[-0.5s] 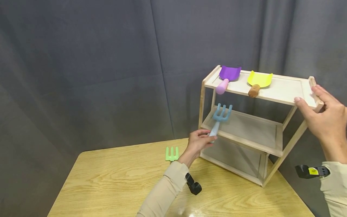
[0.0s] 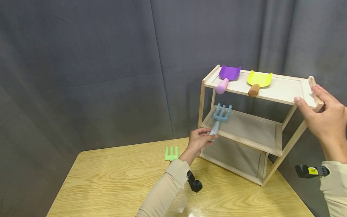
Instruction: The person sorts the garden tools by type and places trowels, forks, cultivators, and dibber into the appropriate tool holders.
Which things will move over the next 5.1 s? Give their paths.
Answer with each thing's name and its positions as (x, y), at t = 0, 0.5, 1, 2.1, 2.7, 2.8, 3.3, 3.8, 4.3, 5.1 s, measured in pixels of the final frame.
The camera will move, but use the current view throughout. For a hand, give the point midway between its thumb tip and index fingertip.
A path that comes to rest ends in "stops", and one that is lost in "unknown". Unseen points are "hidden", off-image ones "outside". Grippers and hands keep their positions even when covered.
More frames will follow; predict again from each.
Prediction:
left hand: (213, 132) (213, 130) (213, 131) (201, 132) (194, 134) (192, 135) (186, 140) (181, 143) (177, 148) (174, 153)

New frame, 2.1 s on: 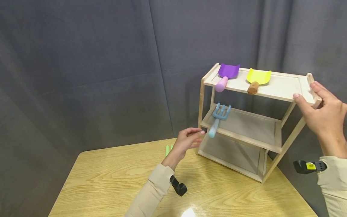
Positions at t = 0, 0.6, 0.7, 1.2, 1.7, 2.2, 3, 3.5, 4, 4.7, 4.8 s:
left hand: (201, 130) (194, 132) (192, 133) (186, 139) (182, 141) (177, 147) (175, 151) (174, 154) (173, 155) stops

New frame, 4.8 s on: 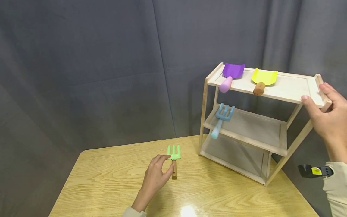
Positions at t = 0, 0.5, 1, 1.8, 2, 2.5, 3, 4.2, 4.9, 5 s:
left hand: (174, 157) (172, 157) (171, 157) (170, 156) (170, 156) (171, 157) (171, 159) (173, 166) stops

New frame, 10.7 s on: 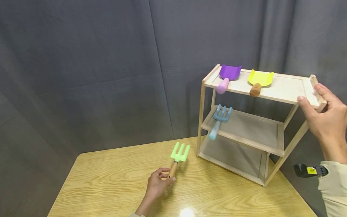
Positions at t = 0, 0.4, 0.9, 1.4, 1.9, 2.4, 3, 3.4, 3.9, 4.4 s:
green garden fork with wooden handle: (176, 162) (178, 163) (183, 165) (187, 166) (192, 167) (197, 168) (201, 171) (206, 172) (211, 171) (217, 167)
left hand: (174, 171) (175, 172) (179, 174) (182, 175) (186, 177) (190, 179) (193, 181) (198, 182) (203, 181) (208, 177)

